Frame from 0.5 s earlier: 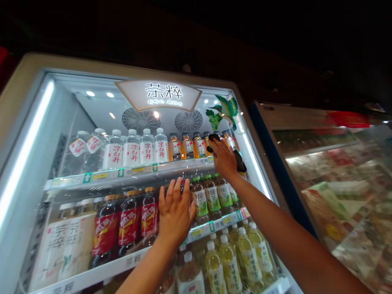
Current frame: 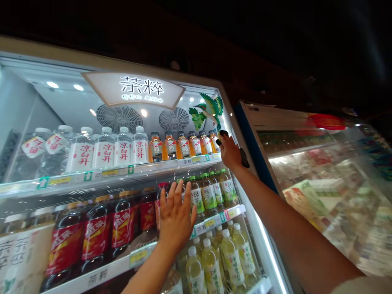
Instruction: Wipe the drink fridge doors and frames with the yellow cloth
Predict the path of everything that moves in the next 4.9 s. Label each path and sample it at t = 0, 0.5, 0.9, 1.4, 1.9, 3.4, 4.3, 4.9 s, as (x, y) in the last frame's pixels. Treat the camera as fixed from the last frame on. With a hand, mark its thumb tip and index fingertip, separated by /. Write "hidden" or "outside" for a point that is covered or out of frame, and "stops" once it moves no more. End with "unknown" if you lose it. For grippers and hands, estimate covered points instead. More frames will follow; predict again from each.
yellow and dark grey cloth: (233, 150) (245, 153) (247, 162) (241, 187) (213, 194) (132, 265) (55, 266) outside
left hand: (193, 203)/(191, 183) (209, 204)/(204, 185) (211, 217)/(205, 194) (197, 240)/(194, 216) (175, 263)/(173, 230) outside outside unknown
right hand: (221, 149)/(218, 138) (237, 152)/(236, 142) (239, 164)/(236, 152) (228, 188)/(221, 173) (200, 199)/(187, 185) (109, 282)/(83, 274) (28, 279)/(6, 247) outside

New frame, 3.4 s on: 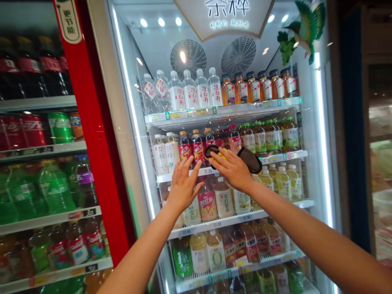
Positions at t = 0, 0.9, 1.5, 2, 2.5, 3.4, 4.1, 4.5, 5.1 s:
yellow and dark grey cloth: (236, 159) (202, 150) (169, 173) (168, 164) (170, 168) (181, 174) (168, 194) (171, 227) (190, 207)
left hand: (200, 181)/(202, 162) (160, 205)/(160, 186) (146, 222)/(147, 203) (146, 225)/(146, 204) (145, 212)/(144, 193) (144, 187)/(143, 172) (146, 248)/(141, 228) (141, 269)/(138, 247) (156, 258)/(147, 239)
right hand: (223, 165)/(210, 158) (188, 155)/(176, 138) (150, 180)/(138, 177) (147, 179)/(139, 177) (154, 174)/(144, 171) (161, 178)/(152, 174) (150, 205)/(130, 206) (153, 239)/(137, 239) (179, 214)/(165, 204)

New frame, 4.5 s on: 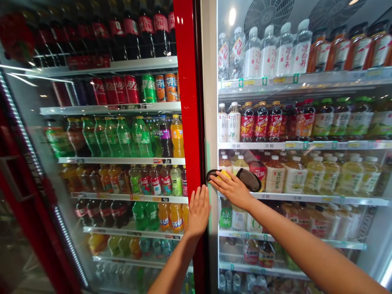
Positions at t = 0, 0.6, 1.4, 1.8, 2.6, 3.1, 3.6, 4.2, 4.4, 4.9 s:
yellow and dark grey cloth: (236, 179) (256, 167) (284, 170) (303, 177) (377, 179) (390, 180) outside outside outside outside
left hand: (208, 202)/(208, 187) (223, 197)/(222, 181) (252, 187)/(253, 170) (267, 187)/(272, 169) (304, 185)/(314, 167) (326, 187)/(342, 169) (349, 186)/(365, 165) (369, 187)/(389, 167) (363, 194)/(384, 175) (345, 210)/(361, 192)
right hand: (220, 184)/(208, 181) (242, 171)/(232, 159) (276, 173)/(265, 154) (295, 176)/(289, 156) (358, 173)/(365, 152) (377, 175)/(380, 154) outside outside outside (388, 207)/(388, 190)

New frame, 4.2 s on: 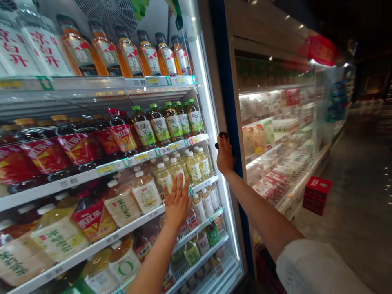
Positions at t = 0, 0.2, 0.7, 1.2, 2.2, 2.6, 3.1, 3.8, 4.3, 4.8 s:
yellow and dark grey cloth: (225, 150) (230, 178) (216, 200) (206, 218) (165, 268) outside outside outside outside outside
left hand: (189, 197)/(187, 179) (189, 203)/(188, 185) (185, 223)/(183, 206) (155, 259)/(156, 238) outside outside outside outside outside outside
right hand: (221, 153)/(218, 139) (227, 177)/(229, 164) (213, 199)/(206, 187) (196, 220)/(187, 209) (157, 272)/(146, 253) outside outside outside outside outside

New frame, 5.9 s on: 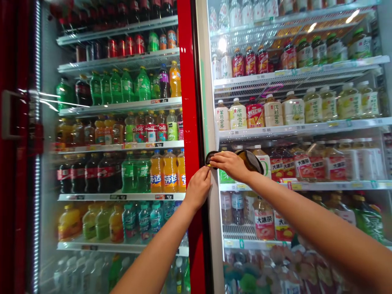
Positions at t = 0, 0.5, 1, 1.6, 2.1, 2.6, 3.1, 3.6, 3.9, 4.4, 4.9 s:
yellow and dark grey cloth: (237, 161) (256, 172) (261, 169) (240, 161) (231, 180) (220, 168) (223, 153) (251, 152) (277, 167) (293, 166) (314, 157)
left hand: (208, 181)/(213, 172) (211, 184)/(218, 174) (257, 191)/(255, 167) (241, 172)/(245, 164) (238, 187)/(244, 173) (224, 176)/(227, 159) (235, 163)/(238, 148) (262, 159)/(267, 145) (283, 174)/(296, 159) (297, 176)/(311, 162) (318, 164)/(333, 149)
right hand: (215, 161)/(207, 160) (238, 169)/(227, 166) (260, 153)/(260, 147) (246, 158)/(244, 154) (274, 166)/(269, 159) (285, 174)/(277, 167) (312, 179)/(300, 169) (325, 182)/(312, 171) (326, 190)/(315, 178) (335, 190)/(323, 178) (376, 171)/(363, 157)

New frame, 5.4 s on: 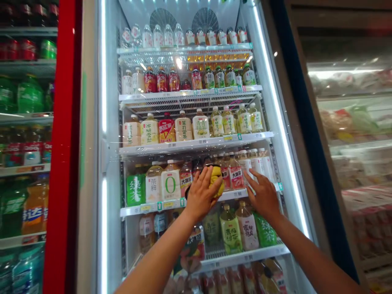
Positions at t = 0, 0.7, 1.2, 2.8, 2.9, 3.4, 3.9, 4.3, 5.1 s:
yellow and dark grey cloth: (208, 183) (221, 151) (250, 148) (294, 168) (299, 196) (294, 206) (272, 210) (247, 209) (193, 215)
left hand: (213, 188)/(217, 173) (225, 161)/(234, 146) (258, 159)/(266, 148) (305, 177)/(316, 171) (312, 205)/(321, 204) (303, 211)/(316, 208) (281, 216)/(290, 212) (253, 212)/(265, 204) (196, 221)/(205, 205)
right hand: (249, 185)/(242, 173) (273, 184)/(269, 171) (287, 190)/(284, 173) (352, 219)/(337, 206) (353, 228)/(340, 217) (321, 211)/(312, 198) (303, 200)/(296, 187) (282, 200)/(272, 185) (269, 207)/(260, 189)

